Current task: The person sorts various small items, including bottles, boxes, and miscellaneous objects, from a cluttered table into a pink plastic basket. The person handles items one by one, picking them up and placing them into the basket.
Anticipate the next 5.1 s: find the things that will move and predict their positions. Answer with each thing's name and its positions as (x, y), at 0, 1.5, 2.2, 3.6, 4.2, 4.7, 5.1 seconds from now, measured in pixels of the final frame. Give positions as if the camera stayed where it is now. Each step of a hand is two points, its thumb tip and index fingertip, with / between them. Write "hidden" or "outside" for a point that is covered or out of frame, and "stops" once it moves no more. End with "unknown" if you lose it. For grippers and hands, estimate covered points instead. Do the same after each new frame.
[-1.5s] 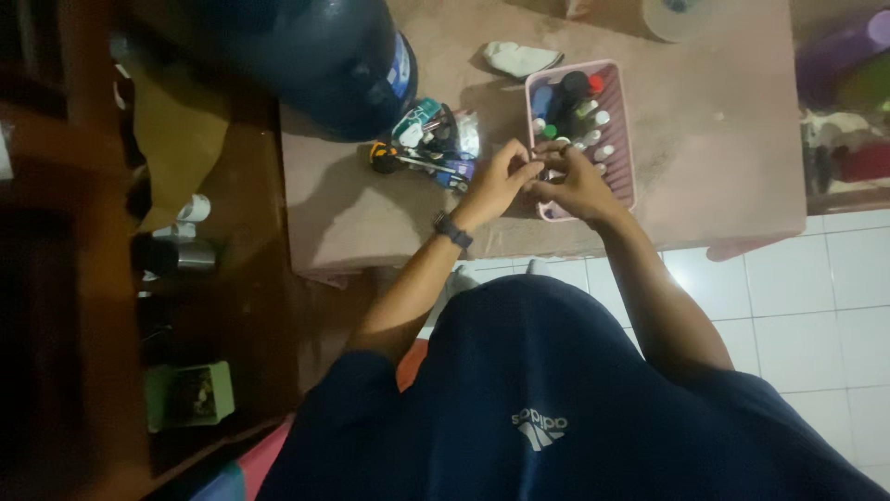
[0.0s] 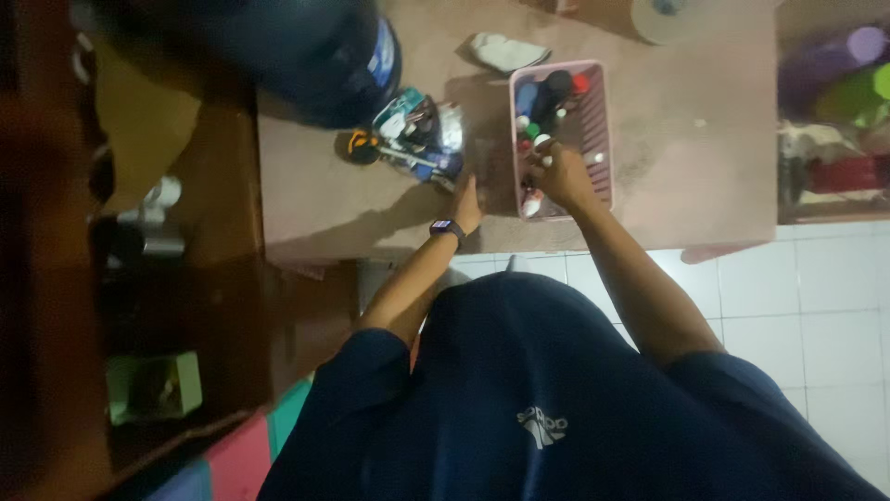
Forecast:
flat pale pink box: hidden (529, 142) (543, 153) (539, 152) (540, 160) (537, 160) (543, 176)
small white-capped bottle: (597, 159) (597, 159) (597, 159) (597, 159) (597, 159) (566, 148) (565, 145)
left hand: (478, 199)/(473, 172) (519, 161)/(508, 153) (534, 166)/(524, 161) (532, 161)/(520, 157) (532, 172)/(521, 166) (531, 171)/(520, 165) (548, 182)/(536, 177)
right hand: (528, 165)/(540, 148) (579, 122)/(583, 111) (575, 141)/(568, 101) (530, 219)/(545, 192) (536, 211)/(547, 200) (562, 166)/(558, 160) (573, 180)/(557, 159)

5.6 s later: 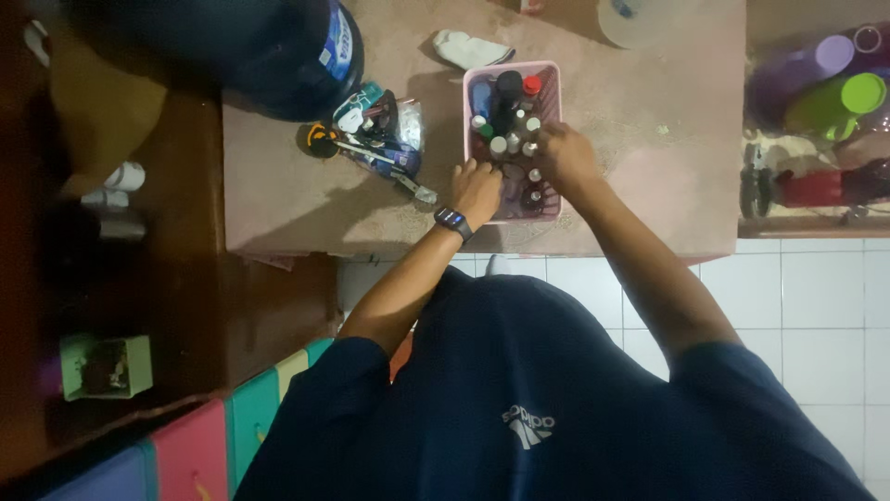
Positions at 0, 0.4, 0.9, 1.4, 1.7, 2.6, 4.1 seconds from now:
round black and orange item: (320, 139) (320, 139) (320, 139) (320, 139) (358, 143) (512, 158) hidden
long silver metal tool: (364, 152) (364, 152) (353, 147) (370, 139) (402, 121) (558, 127) hidden
left hand: (497, 188)/(496, 182) (473, 184)/(471, 166) (349, 180)/(344, 169) (320, 174)/(312, 162) (351, 164)/(341, 123) (515, 172)/(520, 137) (395, 148)/(386, 133)
right hand: (540, 156)/(535, 138) (497, 149)/(509, 137) (373, 162)/(381, 144) (406, 182)/(407, 167) (416, 151)/(418, 144) (552, 141)/(556, 145) (460, 122)/(461, 111)

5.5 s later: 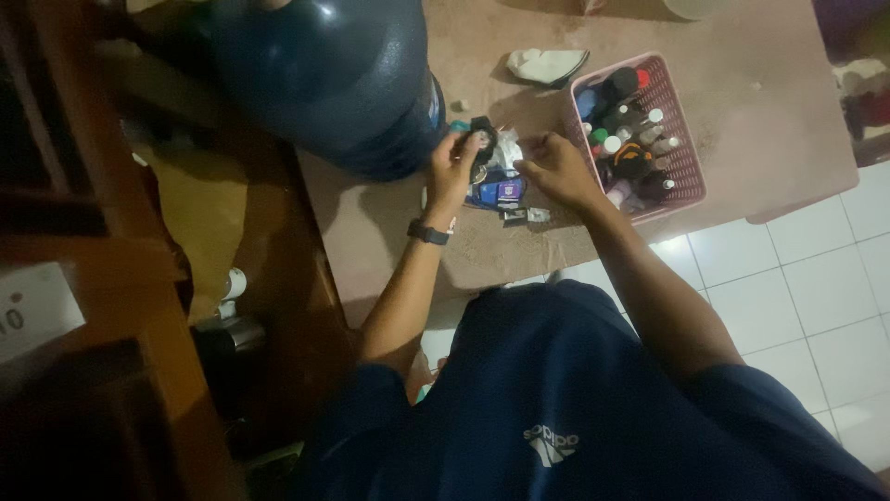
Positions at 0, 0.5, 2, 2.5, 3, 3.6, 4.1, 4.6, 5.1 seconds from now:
black bundled item: (480, 138) (570, 136) hidden hidden hidden hidden hidden hidden hidden
teal packet: (458, 129) (458, 129) (458, 129) (452, 140) (453, 147) (567, 156) (621, 148) (592, 167) (593, 182)
left hand: (476, 137)/(479, 134) (548, 150)/(538, 139) (444, 180)/(431, 167) (443, 161)/(434, 157) (442, 158)/(438, 155) (558, 175)/(555, 147) (603, 180)/(584, 155) (491, 193)/(476, 184) (444, 175)/(428, 162)
right hand: (520, 165)/(527, 146) (567, 144)/(566, 134) (551, 154)/(559, 150) (516, 171)/(530, 163) (524, 164)/(530, 155) (582, 127)/(575, 127) (621, 157)/(631, 153) (610, 143)/(632, 125) (561, 141)/(570, 121)

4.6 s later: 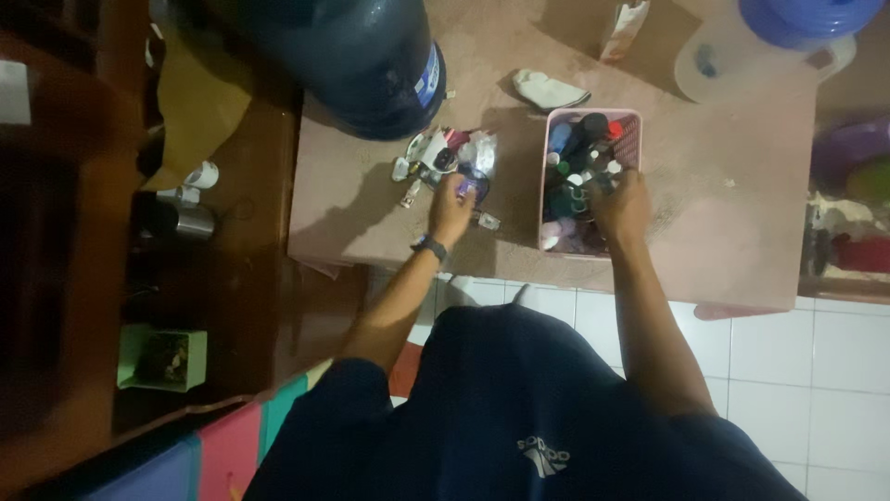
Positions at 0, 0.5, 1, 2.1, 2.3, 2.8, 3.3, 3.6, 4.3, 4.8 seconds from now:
white printed sachet: (432, 147) (432, 147) (432, 147) (432, 147) (432, 147) (441, 141) (457, 131) (522, 165) (592, 192) (598, 174)
left hand: (473, 190)/(463, 177) (440, 159)/(431, 141) (452, 159)/(441, 148) (539, 185)/(537, 171) (501, 195)/(498, 183) (458, 179)/(449, 163) (462, 161)/(459, 141) (497, 171)/(502, 170) (559, 215)/(560, 208) (462, 208)/(457, 201)
right hand: (589, 184)/(616, 175) (538, 160)/(554, 146) (515, 169)/(529, 160) (576, 186)/(585, 183) (569, 182)/(581, 170) (533, 185)/(538, 176) (512, 187)/(524, 181) (517, 167)/(539, 134) (599, 193)/(621, 159) (508, 181)/(520, 171)

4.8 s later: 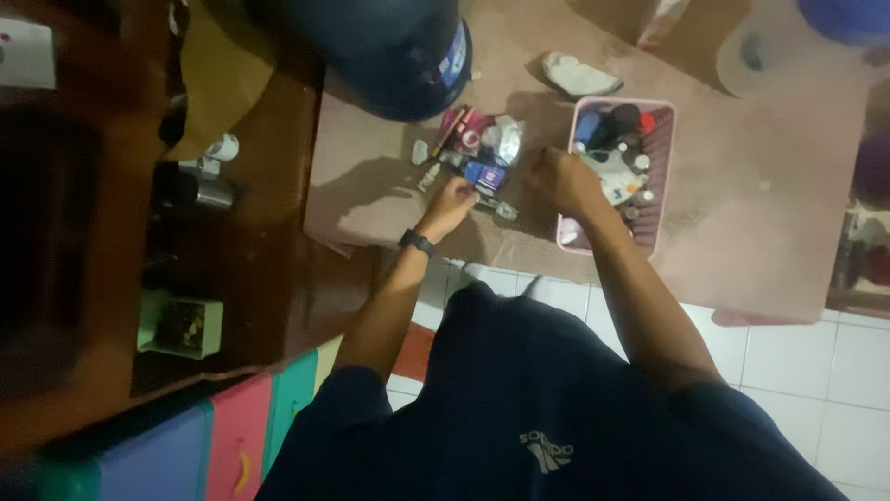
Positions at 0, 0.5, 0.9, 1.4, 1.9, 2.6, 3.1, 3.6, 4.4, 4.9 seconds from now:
pink cosmetic tube: (449, 124) (470, 121) (483, 120) (556, 147) (599, 170) (584, 154) stops
thin gold cosmetic pencil: (451, 134) (473, 125) (512, 137) (562, 153) (613, 170) (589, 161) hidden hidden (582, 167) (582, 167)
small clear plastic bag: (503, 139) (503, 139) (503, 139) (503, 139) (503, 139) (503, 139) (510, 131) (589, 135) (616, 168) (636, 176)
left hand: (475, 197)/(471, 190) (475, 149)/(483, 114) (472, 143)/(464, 127) (546, 186)/(547, 176) (564, 200)/(564, 168) (481, 139)/(476, 127) (509, 137)/(506, 123) (572, 139)/(569, 128) (503, 179)/(497, 170) (495, 138)/(489, 120)
right hand: (526, 172)/(539, 163) (522, 186)/(544, 174) (525, 185)/(537, 167) (529, 162)/(525, 164) (599, 174)/(620, 176) (578, 161)/(597, 140) (567, 165)/(581, 152) (582, 156)/(599, 132) (631, 144)/(656, 125) (572, 163)/(587, 146)

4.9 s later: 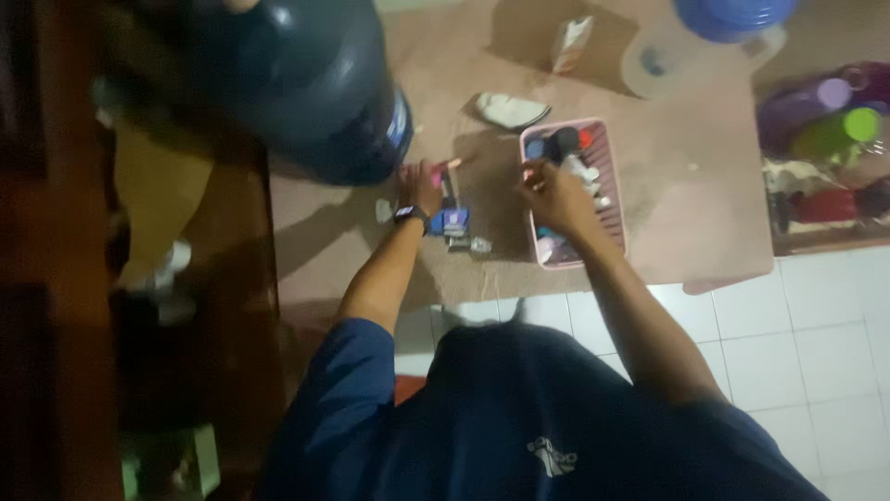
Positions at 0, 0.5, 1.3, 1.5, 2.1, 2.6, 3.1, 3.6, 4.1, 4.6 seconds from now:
slim pink makeup pencil: (453, 163) (453, 163) (512, 189) hidden hidden hidden hidden hidden hidden hidden
left hand: (439, 177)/(428, 162) (444, 175)/(442, 170) (502, 187)/(498, 185) (531, 194)/(523, 187) (592, 224)/(598, 213) (588, 242)/(590, 225) (481, 240)/(466, 222) (415, 252)/(399, 238) (368, 273)/(356, 262) (375, 275)/(363, 262)
right hand: (519, 187)/(527, 168) (521, 197)/(528, 180) (529, 202)/(531, 196) (575, 193)/(575, 178) (614, 214)/(620, 198) (606, 203)/(607, 180) (533, 218)/(535, 191) (439, 195)/(447, 185) (436, 186)/(444, 181) (435, 164)/(449, 154)

